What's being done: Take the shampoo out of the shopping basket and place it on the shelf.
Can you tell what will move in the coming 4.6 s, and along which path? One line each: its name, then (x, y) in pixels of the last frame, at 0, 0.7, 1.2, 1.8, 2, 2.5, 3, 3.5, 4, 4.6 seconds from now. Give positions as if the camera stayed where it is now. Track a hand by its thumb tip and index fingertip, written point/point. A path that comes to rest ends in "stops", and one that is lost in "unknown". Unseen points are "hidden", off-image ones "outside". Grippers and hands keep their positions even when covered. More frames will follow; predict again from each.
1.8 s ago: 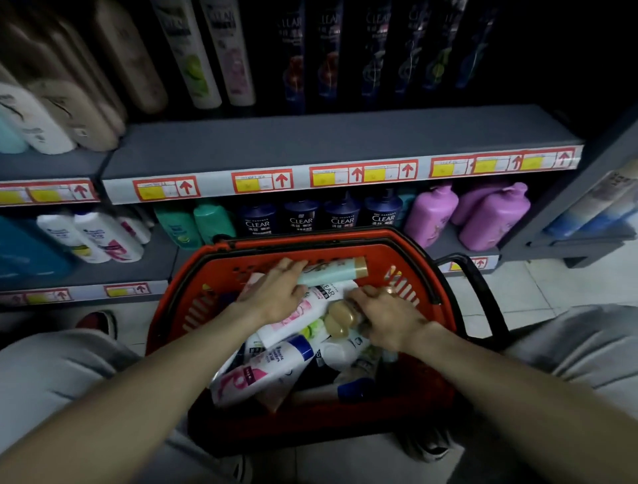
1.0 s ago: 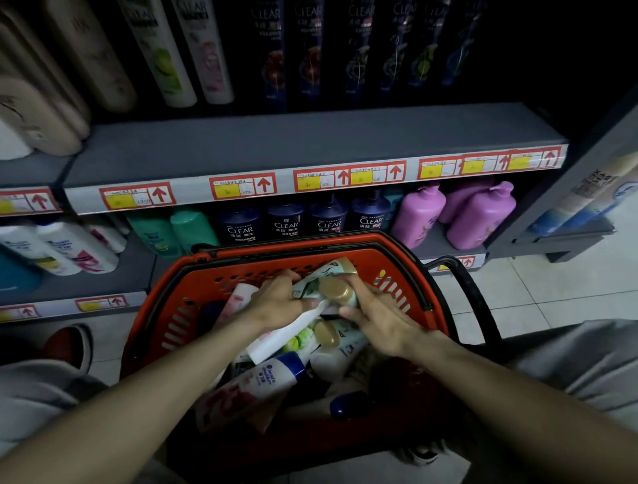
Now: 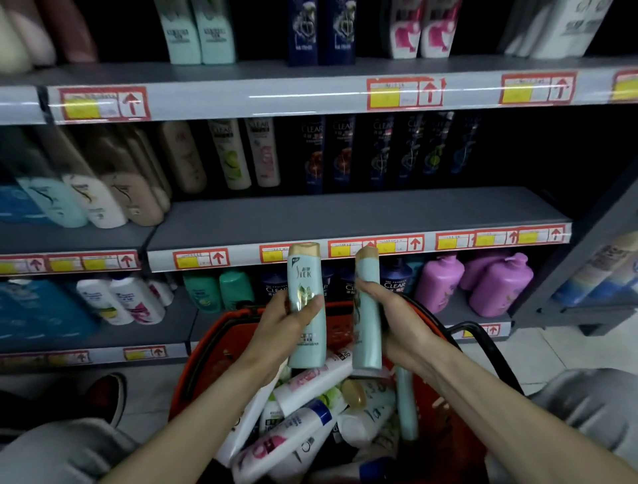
mint green SLEK bottle with gold cap: (307, 305) (267, 183) outside (170, 17) (173, 20) (184, 19) (185, 14) (177, 14) stops
mint green SLEK bottle with gold cap: (367, 309) (321, 195) outside (215, 16) (213, 17) (220, 14) (222, 10) (215, 13) stops
left hand: (322, 297)/(312, 291) (248, 157)/(254, 154) outside outside (170, 40)/(166, 46) (180, 37)/(171, 55) (176, 33)/(169, 60) (196, 61)/(193, 27) (322, 311)/(329, 302) (353, 403)/(368, 381)
right hand: (353, 282)/(349, 299) (327, 120)/(279, 138) outside outside (193, 31)/(231, 18) (195, 34)/(234, 26) (192, 33)/(235, 37) (222, 42)/(222, 30) (384, 316)/(376, 313) (384, 363)/(401, 360)

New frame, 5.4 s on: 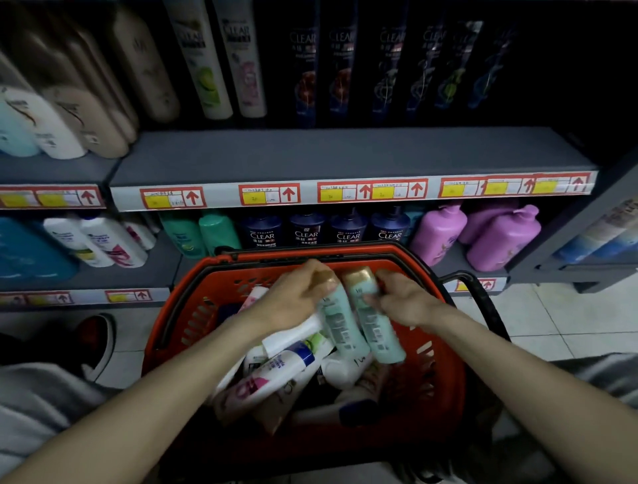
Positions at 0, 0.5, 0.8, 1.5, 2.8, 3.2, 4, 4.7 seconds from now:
mint green SLEK bottle with gold cap: (341, 319) (283, 301) (273, 293) (275, 307) outside outside outside outside
mint green SLEK bottle with gold cap: (375, 316) (367, 285) (357, 280) (321, 320) (198, 12) outside outside outside
left hand: (335, 282)/(332, 278) (275, 223)/(292, 258) (254, 229)/(286, 248) (233, 265)/(262, 276) (153, 27)/outside outside outside outside
right hand: (364, 297)/(366, 289) (329, 248)/(335, 272) (333, 246)/(330, 266) (291, 308)/(294, 303) (194, 51)/(201, 36) outside outside outside

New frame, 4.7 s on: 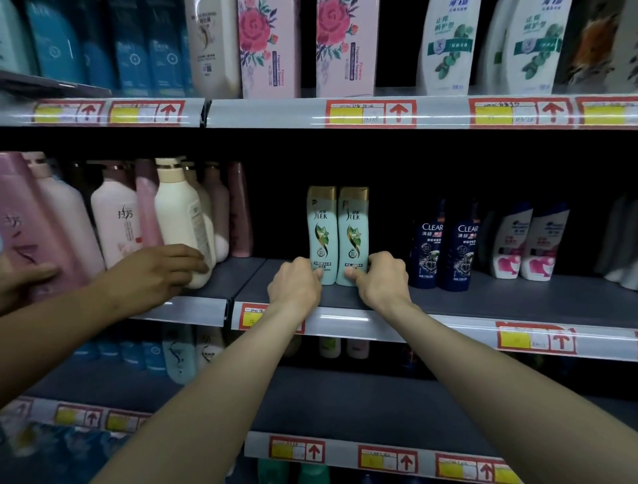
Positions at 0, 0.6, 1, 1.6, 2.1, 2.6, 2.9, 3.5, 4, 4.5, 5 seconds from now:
left hand: (318, 266)/(312, 268) (303, 265)/(316, 257) (380, 426)/(401, 431) outside outside outside outside outside outside outside outside
right hand: (348, 267)/(361, 267) (394, 256)/(397, 240) (435, 424)/(428, 426) outside outside outside outside outside outside outside outside

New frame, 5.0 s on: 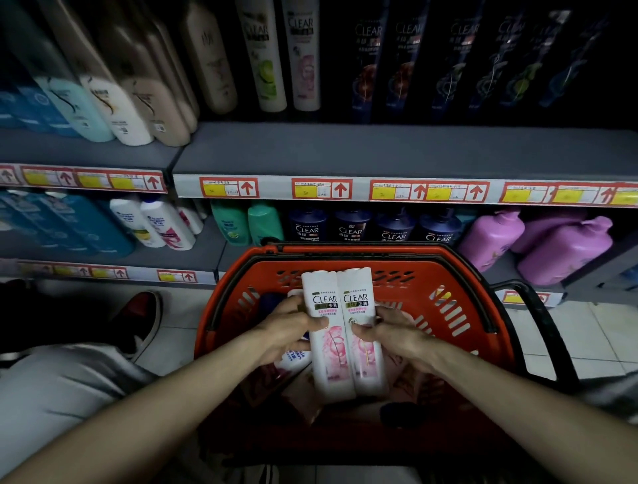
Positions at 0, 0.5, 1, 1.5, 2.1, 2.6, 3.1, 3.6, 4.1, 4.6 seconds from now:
white and pink CLEAR bottle: (329, 335) (286, 321) (286, 311) (267, 312) (292, 282) (266, 186) (248, 122) (255, 83) (251, 82) (265, 72)
white and pink CLEAR bottle: (363, 331) (368, 330) (419, 330) stops
white and green CLEAR bottle: (328, 381) (328, 381) (310, 393) (315, 376) (340, 279) (313, 183) (290, 115) (300, 78) (295, 79) (298, 69)
left hand: (327, 323)/(327, 308) (290, 308)/(292, 287) (289, 299)/(292, 272) (274, 303)/(276, 273) (293, 268)/(298, 240) (269, 179)/(279, 146) (251, 121)/(253, 87) (249, 85)/(244, 70) (268, 140)/(252, 115) (263, 117)/(255, 118)
right hand: (349, 330)/(347, 316) (353, 322)/(359, 314) (334, 365)/(320, 347) (351, 367)/(326, 336) (332, 268)/(325, 254) (329, 204)/(315, 179) (300, 146)/(303, 128) (298, 103)/(314, 88) (293, 127)/(315, 112) (296, 111)/(313, 117)

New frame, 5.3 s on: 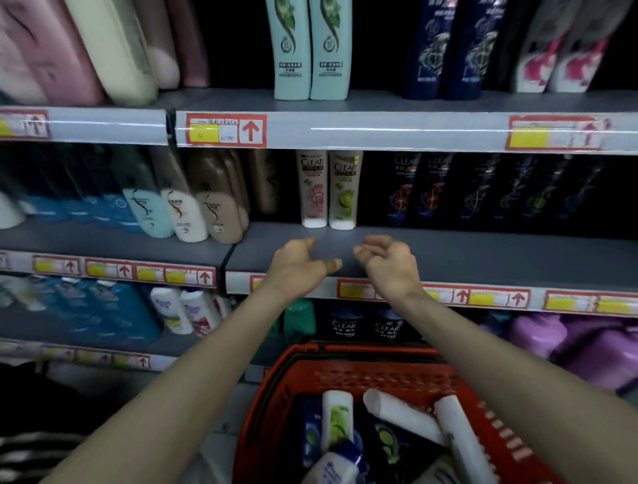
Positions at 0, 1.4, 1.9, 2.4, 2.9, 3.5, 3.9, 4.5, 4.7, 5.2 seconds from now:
pink Head & Shoulders bottle with blue cap: (334, 466) outside (359, 459) (374, 439) (511, 313) outside (606, 16) (582, 30) (572, 31) (552, 36)
pink Head & Shoulders bottle with blue cap: outside outside outside (409, 439) (540, 287) outside outside outside (625, 33) (588, 41)
left hand: (340, 259)/(312, 236) outside (366, 474)/(345, 429) (386, 445)/(385, 421) (512, 332)/(470, 287) outside (612, 30)/(580, 17) (584, 69)/(555, 67) (578, 62)/(548, 66) (545, 65)/(529, 72)
right hand: (359, 246)/(363, 240) outside outside (416, 398)/(403, 411) (563, 305)/(521, 273) outside outside outside (637, 52)/outside (598, 71)/(613, 75)

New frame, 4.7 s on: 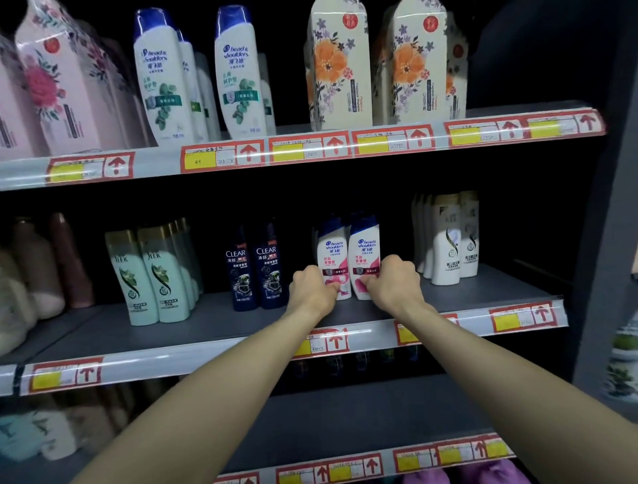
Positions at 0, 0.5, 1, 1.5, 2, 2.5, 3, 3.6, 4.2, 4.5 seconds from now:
left hand: (337, 280)/(327, 279) (326, 277)/(322, 279) (324, 275)/(318, 281) (299, 319)/(314, 301) outside outside outside outside outside outside
right hand: (363, 276)/(376, 278) (363, 276)/(373, 276) (361, 275)/(371, 283) (335, 324)/(328, 318) outside outside outside outside outside outside

